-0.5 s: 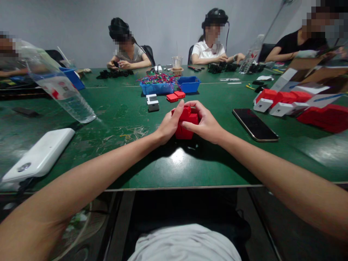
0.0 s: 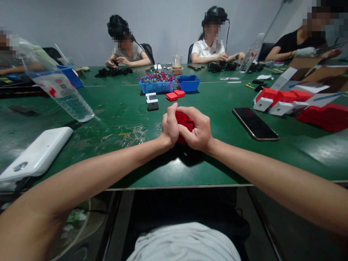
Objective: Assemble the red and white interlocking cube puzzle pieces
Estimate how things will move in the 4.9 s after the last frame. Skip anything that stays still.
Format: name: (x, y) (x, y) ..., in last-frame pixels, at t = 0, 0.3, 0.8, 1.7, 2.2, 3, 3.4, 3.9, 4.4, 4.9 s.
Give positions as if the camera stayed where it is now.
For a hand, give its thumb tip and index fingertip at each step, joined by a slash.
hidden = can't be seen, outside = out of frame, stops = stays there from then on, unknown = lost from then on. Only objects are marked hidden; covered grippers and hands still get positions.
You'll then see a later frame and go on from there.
red plastic puzzle piece: (184, 125) (185, 125) (184, 124) (181, 124) (184, 127) (181, 121) (179, 124) (179, 125) (179, 121) (182, 118)
left hand: (175, 100)/(180, 116) (173, 102)/(180, 117) (170, 102)/(179, 116) (173, 95)/(186, 112) (174, 96)/(180, 118) unknown
right hand: (179, 126)/(173, 113) (179, 125)/(173, 114) (179, 124)/(172, 113) (173, 127)/(173, 109) (180, 131)/(174, 113) (169, 138)/(175, 102) (176, 140)/(172, 112) (174, 141)/(169, 110) (175, 138)/(174, 110) (176, 134)/(177, 104)

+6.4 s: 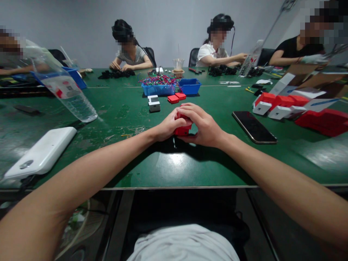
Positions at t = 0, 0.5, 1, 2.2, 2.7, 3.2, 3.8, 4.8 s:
red plastic puzzle piece: (183, 125) (184, 124) (221, 93) hidden hidden hidden hidden hidden
white U-shaped puzzle piece: (154, 104) (154, 104) (154, 104) (154, 104) (154, 104) (154, 104) (154, 104) (191, 120)
left hand: (191, 123)/(190, 116) (192, 119)/(190, 112) (195, 139)/(195, 122) (194, 138)/(192, 129) (194, 138)/(192, 128) (194, 138)/(192, 129) (195, 137)/(193, 128) (188, 134)/(193, 126)
right hand: (180, 136)/(175, 112) (182, 136)/(176, 110) (209, 104)/(221, 80) unknown

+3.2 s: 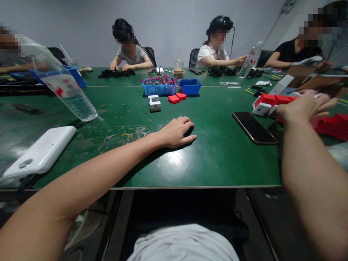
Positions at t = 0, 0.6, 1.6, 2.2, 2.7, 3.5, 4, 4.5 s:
white U-shaped puzzle piece: (155, 104) (155, 104) (194, 120) (172, 107) (190, 119) (189, 118) (189, 118) (190, 116)
left hand: (196, 138)/(194, 128) (197, 136)/(195, 128) (191, 134)/(195, 126) (175, 112)/(168, 112) (185, 114)/(181, 111) (187, 121)/(183, 117) (187, 127)/(185, 110) (188, 125)/(187, 109)

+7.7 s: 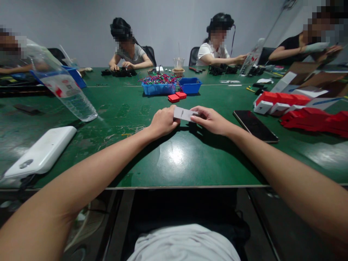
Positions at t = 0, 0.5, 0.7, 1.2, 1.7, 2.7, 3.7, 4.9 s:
white U-shaped puzzle piece: (185, 115) (186, 116) (186, 115) (189, 116) (193, 122) (194, 118) (193, 118) (189, 116)
left hand: (177, 118)/(176, 113) (181, 122)/(176, 114) (182, 121)/(176, 115) (189, 123)/(187, 110) (191, 130)/(190, 118) (190, 132)/(192, 124) (188, 134)/(184, 122) (187, 130)/(182, 124)
right hand: (190, 119)/(188, 116) (192, 126)/(190, 118) (193, 125)/(191, 117) (190, 127)/(193, 120) (191, 129)/(187, 120) (200, 119)/(191, 106) (202, 117)/(195, 108) (196, 120)/(192, 107)

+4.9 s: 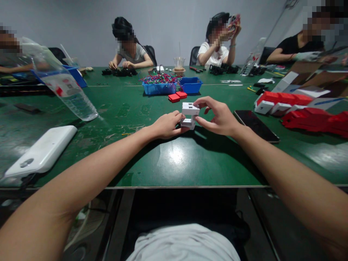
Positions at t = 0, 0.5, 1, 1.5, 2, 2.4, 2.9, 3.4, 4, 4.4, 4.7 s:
left hand: (188, 129)/(183, 124) (187, 130)/(187, 121) (183, 123)/(181, 119) (183, 121)/(177, 119) (184, 123)/(176, 119) (186, 121)/(176, 120) (184, 117)/(177, 116) (184, 118)/(176, 116) (186, 114)/(178, 108) (188, 115)/(177, 104) (191, 125)/(184, 112)
right hand: (197, 120)/(193, 107) (195, 123)/(191, 109) (191, 128)/(191, 118) (194, 126)/(189, 116) (198, 121)/(193, 112) (195, 124)/(194, 116) (191, 125)/(193, 119) (193, 119)/(192, 107) (192, 121)/(192, 110) (192, 120)/(194, 112) (191, 123)/(190, 111)

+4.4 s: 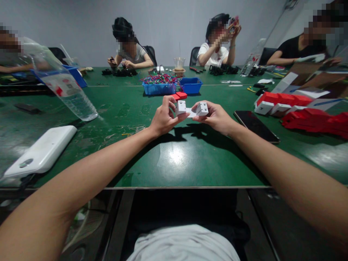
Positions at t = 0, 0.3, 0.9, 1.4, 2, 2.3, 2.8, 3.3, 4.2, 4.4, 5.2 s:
left hand: (188, 115)/(177, 104) (191, 125)/(184, 112) (189, 125)/(187, 112) (192, 131)/(185, 118) (184, 125)/(183, 114) (189, 127)/(185, 113) (183, 116)/(181, 107) (183, 122)/(180, 115) (187, 124)/(184, 113) (190, 126)/(186, 114) (192, 119)/(186, 120)
right hand: (192, 120)/(194, 112) (191, 123)/(190, 111) (193, 122)/(191, 111) (195, 117)/(195, 107) (195, 119)/(196, 107) (199, 116)/(197, 106) (192, 122)/(193, 103) (191, 125)/(193, 113) (196, 123)/(197, 115) (195, 124)/(196, 118) (191, 129)/(192, 121)

